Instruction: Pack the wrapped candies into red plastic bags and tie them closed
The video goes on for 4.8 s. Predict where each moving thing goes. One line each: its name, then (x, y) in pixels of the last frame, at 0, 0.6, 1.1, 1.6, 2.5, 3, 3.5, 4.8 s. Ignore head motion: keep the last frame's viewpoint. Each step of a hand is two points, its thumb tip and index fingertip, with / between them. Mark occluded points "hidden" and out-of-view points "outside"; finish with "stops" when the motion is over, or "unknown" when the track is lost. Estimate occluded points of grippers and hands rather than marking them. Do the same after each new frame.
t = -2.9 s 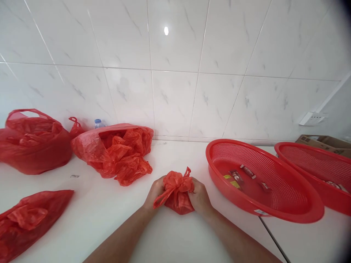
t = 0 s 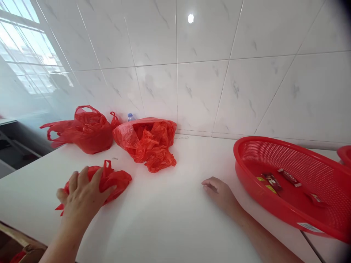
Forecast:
red plastic bag: (88, 187) (84, 194) stops
red plastic bag: (160, 159) (161, 158) (202, 179) (192, 169) (184, 169) (204, 183) (201, 183) (196, 171)
left hand: (111, 180)/(103, 170) (159, 174)/(160, 161) (198, 196)/(202, 193) (176, 169)/(164, 154) (179, 177)/(182, 180) (190, 188)/(189, 195) (180, 178)/(177, 180) (181, 160)/(178, 152)
right hand: (206, 187)/(202, 187) (206, 186)/(202, 187) (210, 180)/(208, 176) (216, 178)/(219, 177) (213, 186)/(213, 190) (209, 191)/(207, 195) (210, 196)/(210, 183) (214, 184)/(207, 175)

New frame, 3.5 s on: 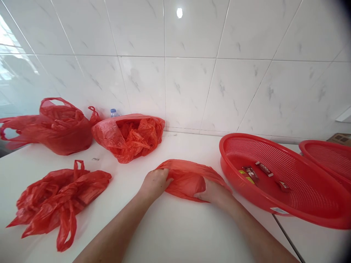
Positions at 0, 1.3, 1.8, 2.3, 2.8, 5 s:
red plastic bag: (189, 180) (183, 169) (182, 169) (182, 169) (182, 169) (185, 170)
red plastic basket: (281, 180) (281, 180) (281, 180) (283, 180) (289, 183) (298, 186)
left hand: (168, 177)/(165, 179) (169, 158)/(166, 150) (167, 154)/(161, 149) stops
right hand: (197, 192)/(197, 179) (201, 180)/(195, 172) (262, 194)/(255, 179) (293, 235)/(268, 219) (301, 244)/(271, 221) unknown

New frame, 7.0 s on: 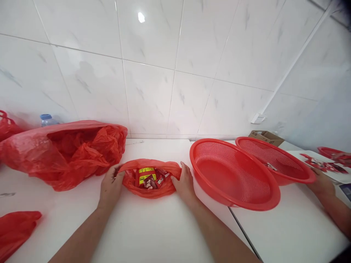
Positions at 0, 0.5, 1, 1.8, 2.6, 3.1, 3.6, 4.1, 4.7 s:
red plastic bag: (150, 179) (150, 182) (149, 183) (156, 176) (153, 174) (153, 180) (154, 182) (156, 162) (155, 180)
bunch of wrapped candies: (150, 178) (150, 178) (150, 178) (158, 176) (155, 176) (153, 178) hidden hidden (157, 180)
left hand: (125, 170)/(125, 164) (129, 173)/(129, 169) (116, 171)/(122, 168) (124, 159)/(133, 156) (134, 172)/(117, 154) (124, 164)/(120, 161) (100, 157)/(99, 154) (113, 124)/(111, 124) (147, 150)/(147, 146)
right hand: (174, 176)/(181, 162) (176, 178)/(173, 176) (179, 171)/(177, 174) (178, 174)/(177, 167) (179, 180)/(181, 166) (180, 189)/(181, 185) (210, 152)/(204, 152) (199, 126)/(194, 124) (163, 157)/(160, 149)

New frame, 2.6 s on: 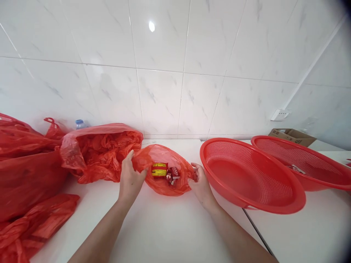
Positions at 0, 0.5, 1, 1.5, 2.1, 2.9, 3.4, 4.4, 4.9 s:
red plastic bag: (164, 170) (164, 175) (163, 175) (166, 157) (164, 173) (170, 179) (171, 183) (167, 178) (167, 196)
left hand: (147, 167)/(133, 151) (138, 159)/(135, 157) (119, 152)/(119, 150) (129, 124)/(128, 124) (157, 146)/(157, 143) (157, 166)/(158, 170) (162, 170)/(161, 175) (149, 180)/(149, 180) (159, 198)/(169, 192)
right hand: (188, 177)/(191, 164) (190, 186)/(191, 182) (216, 149)/(212, 149) (205, 124)/(201, 123) (171, 153)/(168, 146) (176, 154)/(161, 168) (172, 175)/(166, 160) (185, 165)/(182, 163) (172, 174)/(173, 181)

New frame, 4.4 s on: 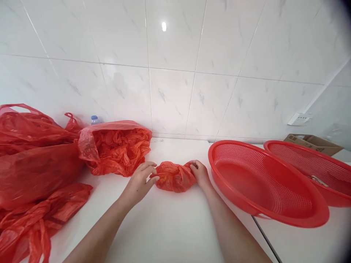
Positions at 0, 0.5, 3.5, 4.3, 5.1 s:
red plastic bag: (174, 177) (173, 194) hidden hidden hidden
red plastic bag: hidden hidden hidden (163, 153) (179, 163)
left hand: (157, 177)/(157, 177) (166, 196)/(176, 190) outside/(11, 179) (160, 154)/(159, 155) (159, 160)/(157, 161)
right hand: (192, 165)/(190, 163) (179, 173)/(180, 181) (179, 181)/(177, 186) (184, 171)/(177, 177) (202, 163)/(200, 164)

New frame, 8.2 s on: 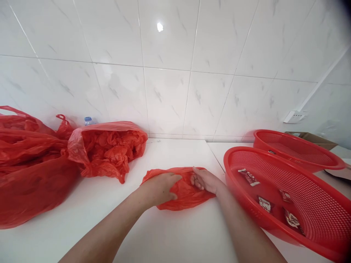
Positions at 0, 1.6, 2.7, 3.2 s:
right hand: (193, 166)/(192, 182) (189, 168)/(191, 161) (175, 184)/(176, 187) (174, 187)/(176, 175)

